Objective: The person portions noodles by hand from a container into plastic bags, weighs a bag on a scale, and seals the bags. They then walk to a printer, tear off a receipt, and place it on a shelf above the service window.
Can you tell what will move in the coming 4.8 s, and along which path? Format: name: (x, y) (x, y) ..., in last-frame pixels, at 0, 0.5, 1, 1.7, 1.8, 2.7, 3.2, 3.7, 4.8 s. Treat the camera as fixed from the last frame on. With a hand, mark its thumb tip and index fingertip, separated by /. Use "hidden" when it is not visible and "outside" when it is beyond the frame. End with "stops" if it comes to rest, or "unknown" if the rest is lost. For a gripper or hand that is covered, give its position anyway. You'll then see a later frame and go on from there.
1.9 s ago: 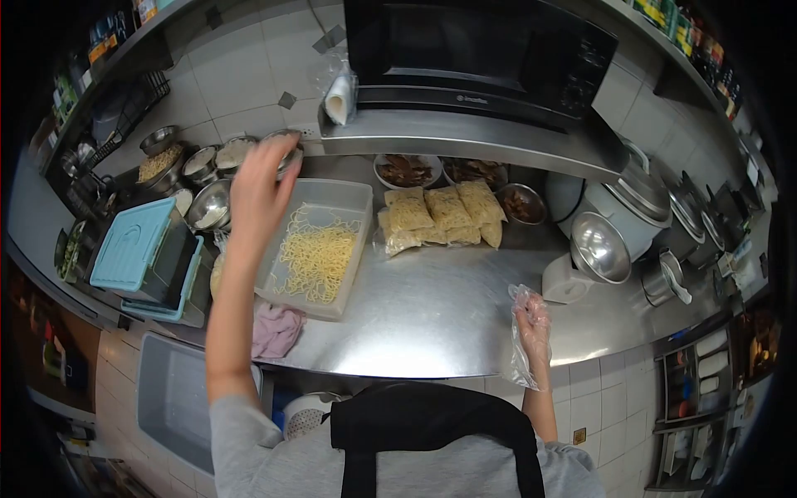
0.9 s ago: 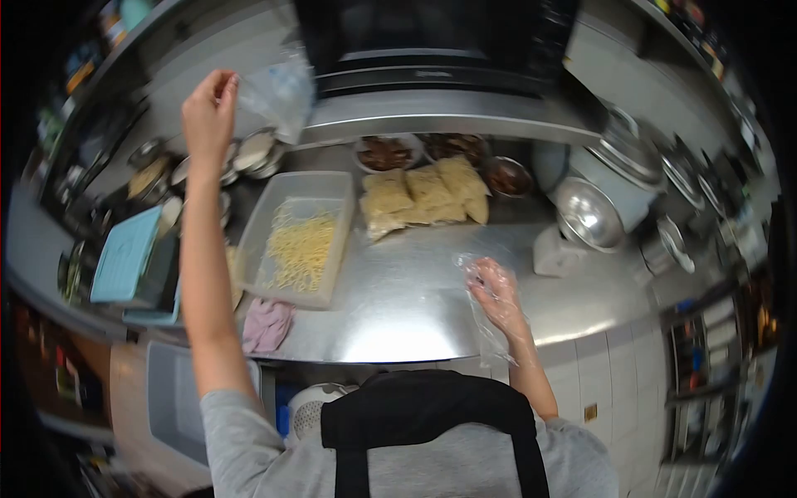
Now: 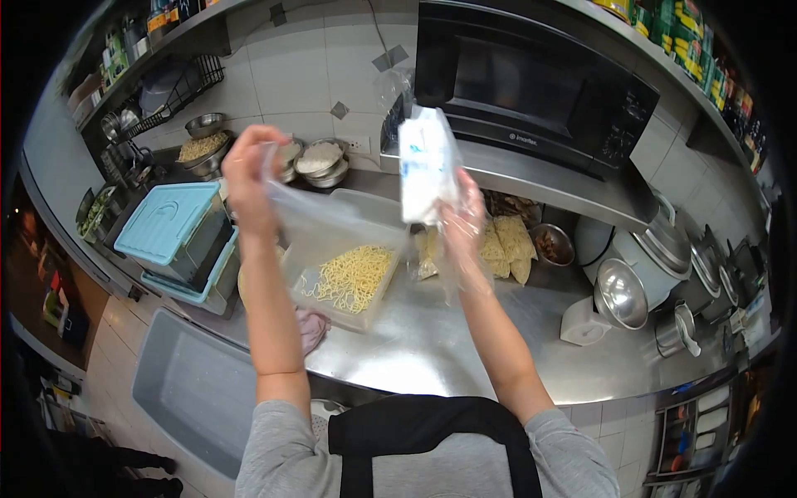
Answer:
pack of plastic bags: (427, 164) (427, 125) (408, 102) (404, 107) stops
small clear plastic bag: (334, 218) (377, 168) (369, 162) (349, 199) (357, 228) (526, 349) (500, 338) (407, 323) (340, 280)
left hand: (256, 146)/(275, 145) (377, 90)/(374, 82) (386, 79)/(382, 75) (367, 119)/(360, 103) (374, 154)/(367, 136) (519, 324)/(513, 325) (508, 313)/(501, 319) (352, 313)/(355, 318) (330, 291)/(326, 285)
right hand: (435, 198)/(457, 166) (454, 156)/(452, 120) (409, 113)/(404, 89) (415, 128)/(421, 106) (412, 189)/(418, 161) (589, 340)/(590, 337) (509, 336)/(509, 328) (456, 286)/(454, 286) (343, 261)/(336, 261)

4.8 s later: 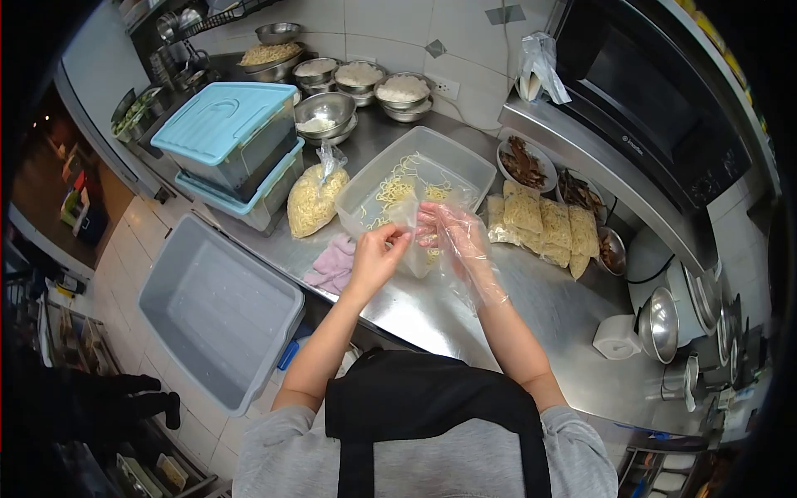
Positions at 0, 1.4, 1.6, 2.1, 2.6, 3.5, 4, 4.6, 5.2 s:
small clear plastic bag: (426, 224) (485, 251) (429, 193) (416, 211) (317, 163) (322, 158) (396, 134) (428, 169) (420, 170)
loose yellow noodles: (405, 199) (405, 199) (405, 199) (405, 199) (401, 206) (389, 230) (411, 221) (431, 186) (421, 187)
clear plastic tub: (417, 193) (417, 193) (417, 193) (417, 193) (417, 193) (406, 178) (412, 195) stops
left hand: (410, 234)/(404, 226) (460, 226)/(487, 216) (398, 187)/(425, 156) (367, 206)/(397, 183) (288, 179)/(292, 137) (298, 172)/(302, 135) (378, 145)/(398, 108) (427, 183)/(431, 147) (407, 159)/(409, 126)
right hand: (439, 205)/(427, 203) (518, 260)/(525, 253) (530, 247)/(534, 248) (449, 204)/(449, 182) (420, 221)/(432, 194) (414, 253)/(386, 232) (418, 224)/(413, 199) (432, 160)/(426, 158) (427, 154)/(426, 153)

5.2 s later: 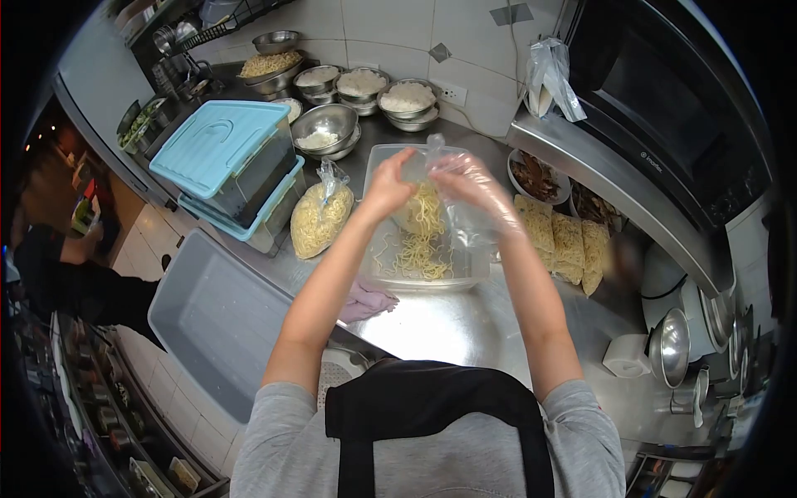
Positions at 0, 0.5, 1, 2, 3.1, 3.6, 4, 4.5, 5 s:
small clear plastic bag: (423, 193) (400, 176) (383, 181) (381, 189) (393, 200) (406, 176) (423, 178) stops
loose yellow noodles: (423, 214) (406, 228) (383, 226) (383, 229) (398, 209) (409, 188) (423, 191) stops
left hand: (409, 181)/(410, 145) (384, 160)/(398, 132) (366, 170)/(375, 139) (369, 169)/(388, 140) (386, 175)/(391, 146) (399, 148)/(405, 122) (403, 204)/(412, 198) (405, 225)/(406, 224) (293, 349)/(289, 342)
right hand: (430, 176)/(430, 174) (431, 243)/(433, 239) (384, 257)/(379, 251) (382, 261)/(371, 256) (404, 197)/(409, 180) (414, 139)/(418, 139) (441, 172)/(437, 167) (438, 167)/(433, 164) (437, 170)/(433, 162)

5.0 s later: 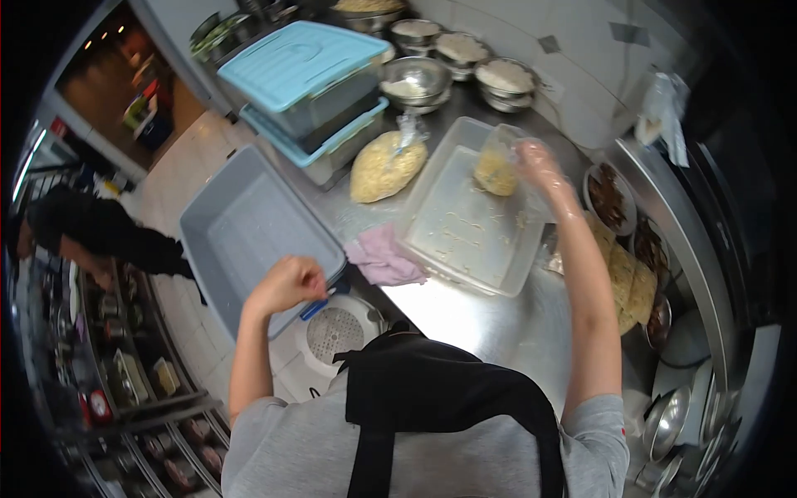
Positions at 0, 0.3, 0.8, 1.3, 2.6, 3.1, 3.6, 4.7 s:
small clear plastic bag: (499, 162) (499, 162) (497, 161) (507, 155) (490, 119) (500, 126) (493, 132) (487, 173)
loose yellow noodles: (496, 173) (497, 172) (494, 173) (500, 168) (478, 133) (488, 142) (480, 145) (480, 187)
left hand: (321, 292)/(319, 284) (263, 338)/(260, 331) (438, 194)/(440, 164) (501, 130)/(520, 119) (481, 89)/(500, 68) (487, 99)/(505, 79) (483, 107)/(505, 88) (489, 156)/(511, 140)
right hand: (521, 158)/(518, 148) (515, 152)/(512, 141) (514, 159)/(516, 148) (565, 135)/(560, 127) (462, 224)/(458, 222) (439, 244)/(432, 243) (469, 253)/(459, 247) (514, 140)/(514, 133)

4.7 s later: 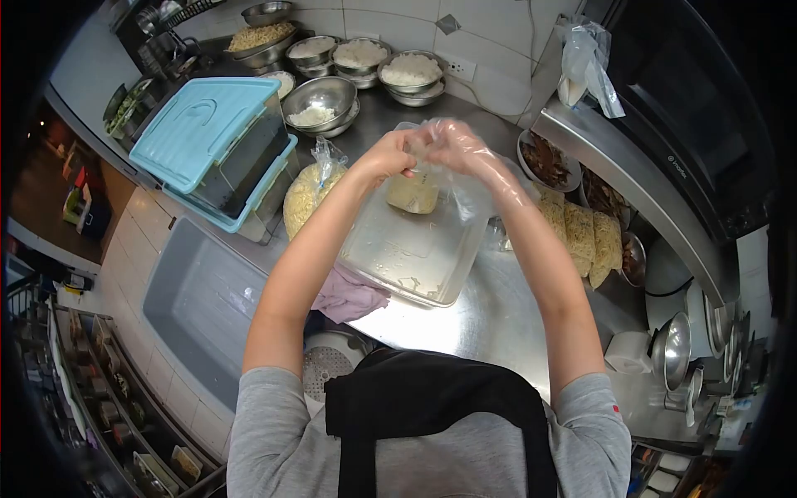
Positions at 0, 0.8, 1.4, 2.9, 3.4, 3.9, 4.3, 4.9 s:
small clear plastic bag: (415, 178) (423, 176) (553, 248) (680, 380) (681, 366) stops
loose yellow noodles: (412, 193) (417, 189) (518, 245) (671, 364) (674, 355) stops
clear plastic tub: (417, 222) (417, 222) (417, 222) (417, 222) (417, 222) (417, 222) (430, 229) (436, 233)
large knotted bag of noodles: (310, 195) (310, 195) (310, 195) (310, 195) (310, 195) (319, 202) (318, 204) (357, 175)
left hand: (411, 164)/(430, 138) (423, 159)/(434, 128) (579, 249)/(627, 213) (691, 402)/(697, 386) (654, 387)/(671, 361) (313, 215)/(300, 201) (319, 167)/(311, 168) (375, 105)/(369, 100)
right hand: (431, 140)/(429, 132) (448, 120)/(453, 118) (584, 308)/(581, 314) (611, 445)/(608, 447) (605, 414)/(603, 417) (475, 326)/(477, 313) (450, 317)/(457, 309) (468, 258)/(470, 242)

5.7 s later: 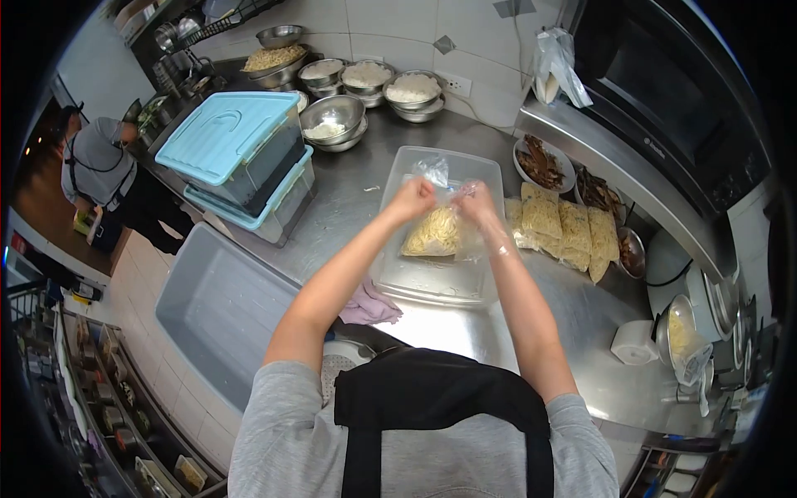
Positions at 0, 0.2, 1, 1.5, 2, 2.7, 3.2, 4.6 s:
large knotted bag of noodles: (435, 227) (435, 225) (434, 223) (427, 217) (430, 217) (451, 218) (455, 214) (447, 224)
left hand: (437, 191)/(434, 191) (441, 207)/(437, 201) (430, 186)/(430, 179) (423, 188)/(424, 181) (421, 183)/(417, 171) (421, 185)/(416, 177) (409, 194)/(419, 194) (451, 200)/(442, 201)
right hand: (453, 193)/(455, 193) (445, 184)/(447, 180) (441, 167)/(444, 169) (431, 196)/(435, 192) (435, 211)/(439, 200) (484, 227)/(493, 221) (479, 190)/(487, 188) (454, 202)/(468, 205)

